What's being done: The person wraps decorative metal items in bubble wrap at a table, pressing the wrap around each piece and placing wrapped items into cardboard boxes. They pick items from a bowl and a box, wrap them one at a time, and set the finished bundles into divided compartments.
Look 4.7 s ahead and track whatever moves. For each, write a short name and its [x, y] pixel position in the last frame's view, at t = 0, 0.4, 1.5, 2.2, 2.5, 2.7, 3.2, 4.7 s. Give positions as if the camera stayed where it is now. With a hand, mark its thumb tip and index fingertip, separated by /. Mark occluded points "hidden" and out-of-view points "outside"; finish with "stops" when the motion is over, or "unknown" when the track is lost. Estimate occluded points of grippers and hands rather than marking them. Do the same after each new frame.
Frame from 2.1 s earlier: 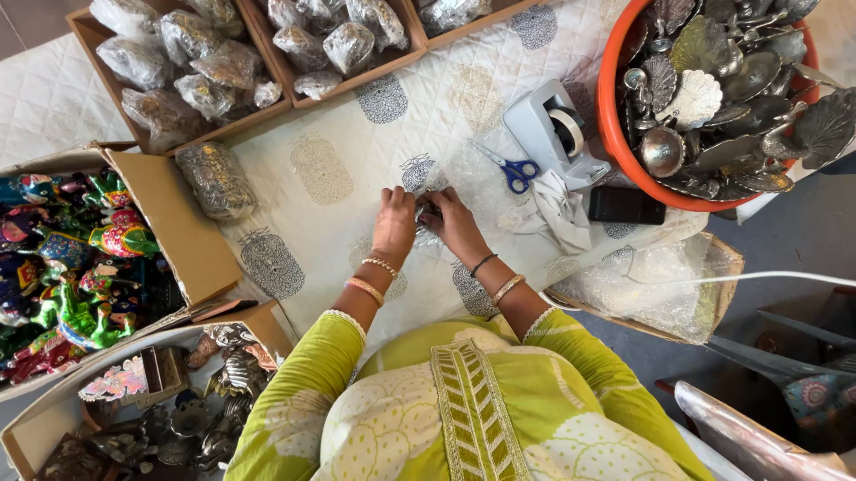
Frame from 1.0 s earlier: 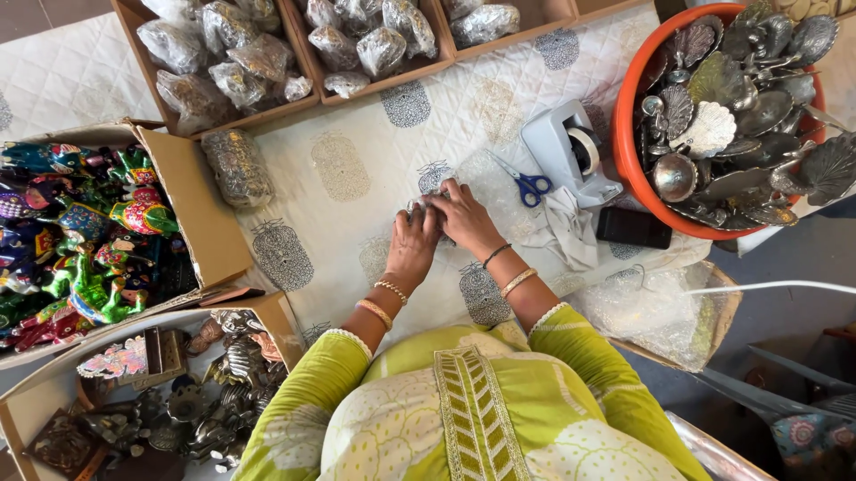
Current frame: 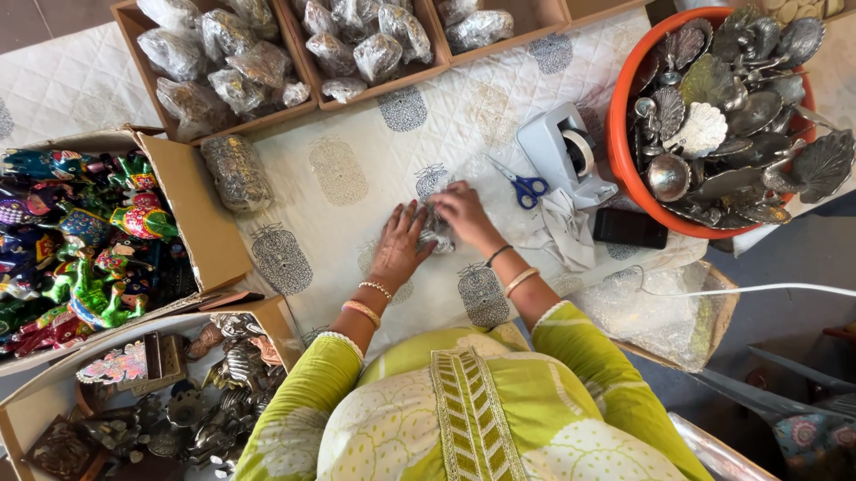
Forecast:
right hand: [438, 207]/[431, 199] [447, 193]/[436, 187] [431, 197]/[429, 194] [457, 204]/[463, 175] [458, 214]/[457, 206] [468, 211]/[484, 180] [439, 251]/[438, 236] [468, 233]/[456, 221]

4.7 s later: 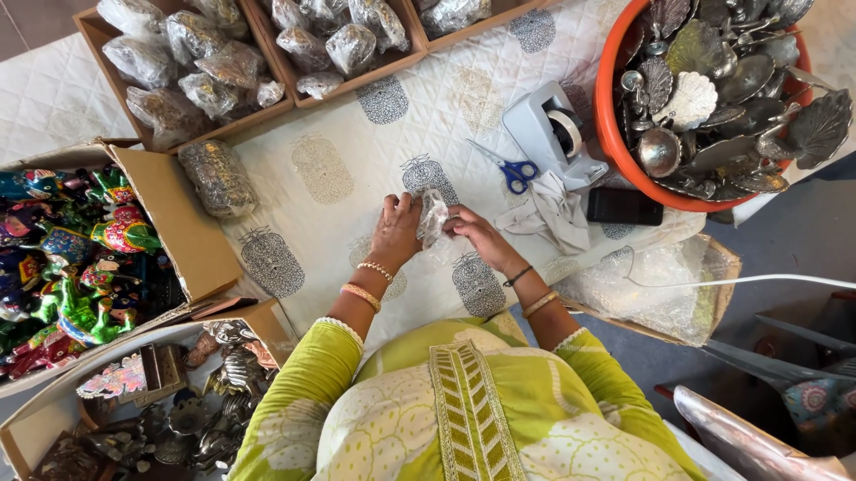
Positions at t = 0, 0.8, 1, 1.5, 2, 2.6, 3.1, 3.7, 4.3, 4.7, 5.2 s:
metal ornament in bubble wrap: [431, 220] [430, 220] [429, 221] [427, 221] [418, 223] [417, 229] [417, 229] [420, 229] [418, 228] [413, 227] [420, 230]
left hand: [420, 246]/[419, 200] [434, 255]/[421, 201] [438, 258]/[421, 201] [429, 241]/[421, 202] [417, 231]/[409, 207] [402, 213]/[401, 208] [407, 214]/[406, 208] [414, 217]/[405, 204] [411, 212]/[409, 205] [405, 208]/[395, 198] [409, 223]/[400, 209]
right hand: [459, 225]/[446, 214] [439, 240]/[438, 216] [442, 247]/[438, 213] [432, 235]/[422, 196] [435, 225]/[428, 212] [421, 246]/[415, 208] [414, 245]/[414, 212] [420, 246]/[423, 208] [424, 249]/[421, 205] [423, 221]/[407, 200] [428, 221]/[408, 203]

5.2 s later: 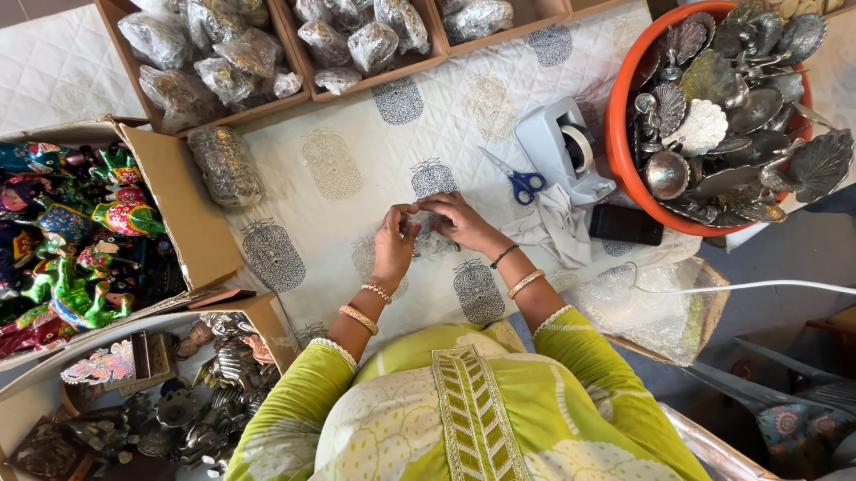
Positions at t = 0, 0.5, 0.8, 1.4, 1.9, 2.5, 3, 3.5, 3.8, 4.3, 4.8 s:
left hand: [418, 226]/[410, 211] [412, 225]/[408, 225] [422, 223]/[400, 203] [418, 219]/[417, 209] [423, 221]/[417, 207] [421, 220]/[415, 215] [413, 236]/[414, 216] [418, 238]/[422, 232] [418, 244]/[422, 233] [411, 258]/[420, 247] [426, 233]/[441, 227]
right hand: [436, 226]/[418, 206] [428, 222]/[424, 211] [430, 217]/[425, 193] [427, 217]/[430, 202] [424, 219]/[424, 204] [437, 217]/[441, 208] [448, 250]/[451, 244] [445, 253]/[452, 232] [436, 254]/[438, 223] [446, 246]/[443, 229] [456, 251]/[443, 230]

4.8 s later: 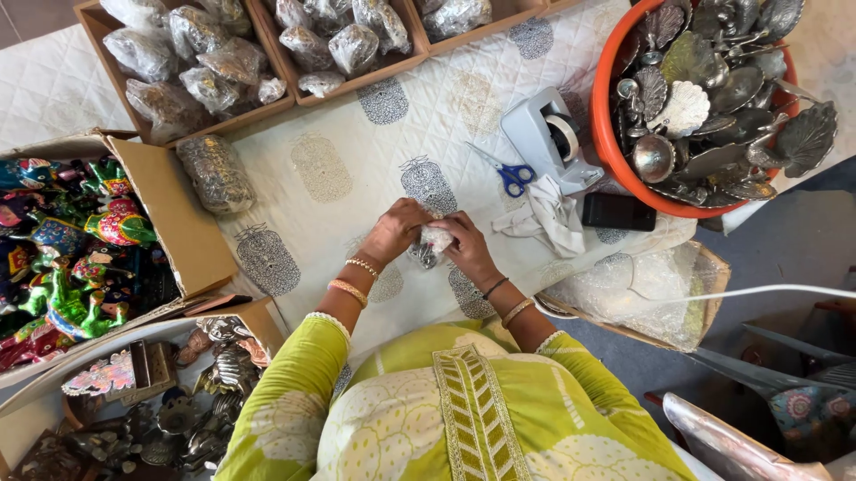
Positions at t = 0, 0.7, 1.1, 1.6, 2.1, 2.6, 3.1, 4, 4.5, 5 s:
metal ornament in bubble wrap: [431, 240] [426, 242] [427, 240] [427, 247] [430, 243] [431, 239] [427, 237] [415, 195] stops
left hand: [417, 228]/[431, 221] [407, 230]/[421, 225] [416, 241]/[421, 210] [413, 240]/[421, 233] [427, 276]/[423, 242] [422, 271]/[431, 240] [427, 270]/[435, 240] [422, 227]/[422, 194] [417, 226]/[423, 188] [419, 224]/[429, 193]
right hand: [448, 244]/[433, 224] [446, 234]/[435, 229] [432, 248]/[434, 216] [439, 240]/[438, 234] [441, 270]/[440, 242] [441, 279]/[439, 251] [477, 231]/[477, 225] [430, 196]/[432, 172] [480, 194]/[487, 181] [605, 167]/[608, 157]

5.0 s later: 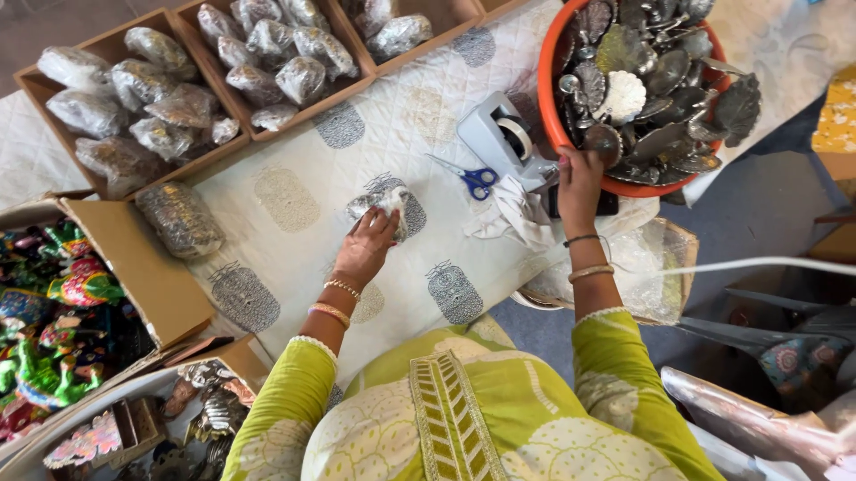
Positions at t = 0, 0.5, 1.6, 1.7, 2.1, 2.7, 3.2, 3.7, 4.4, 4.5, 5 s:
left hand: [392, 242]/[397, 210] [393, 242]/[399, 212] [395, 241]/[397, 209] [394, 240]/[398, 210] [394, 240]/[399, 211] [393, 241]/[396, 215] [384, 241]/[407, 214] [396, 246]/[396, 209] [399, 249]/[398, 209] [391, 241]/[384, 204] [357, 228]/[362, 209]
right hand: [561, 159]/[562, 150] [547, 167]/[548, 163] [548, 181]/[551, 181] [545, 179]/[547, 181] [542, 186]/[543, 186] [408, 214]/[412, 211] [406, 216]/[413, 206] [402, 216]/[410, 214] [410, 224]/[408, 217] [421, 225]/[418, 214] [382, 244]/[380, 214]

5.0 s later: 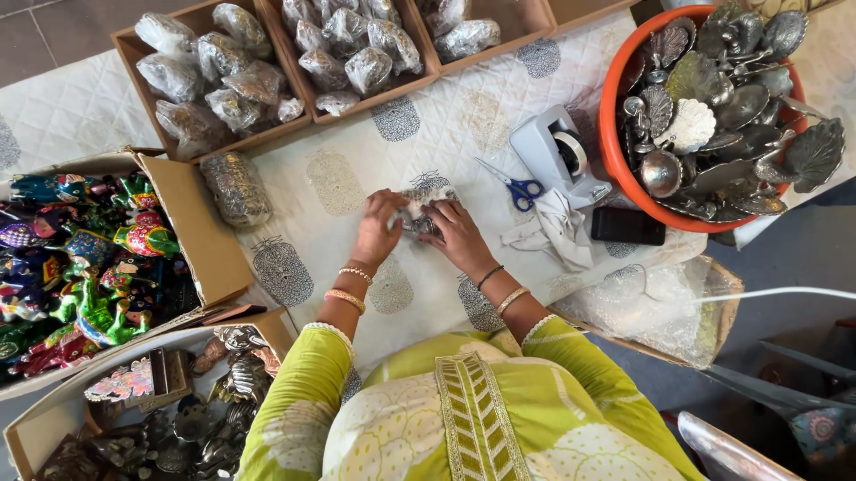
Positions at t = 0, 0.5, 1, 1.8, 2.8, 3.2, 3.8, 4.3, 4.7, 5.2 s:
left hand: [398, 219]/[405, 201] [406, 233]/[414, 218] [411, 232]/[421, 213] [411, 234]/[421, 214] [412, 235]/[422, 214] [411, 233]/[421, 214] [409, 230]/[420, 212] [409, 235]/[415, 216] stops
right hand: [420, 238]/[422, 209] [427, 243]/[426, 214] [510, 219]/[524, 200] [596, 192]/[602, 189] [594, 208]/[594, 209] [614, 202]/[613, 203] [584, 223]/[584, 225] [423, 215]/[429, 214] [420, 219]/[426, 213] [425, 217]/[434, 203]

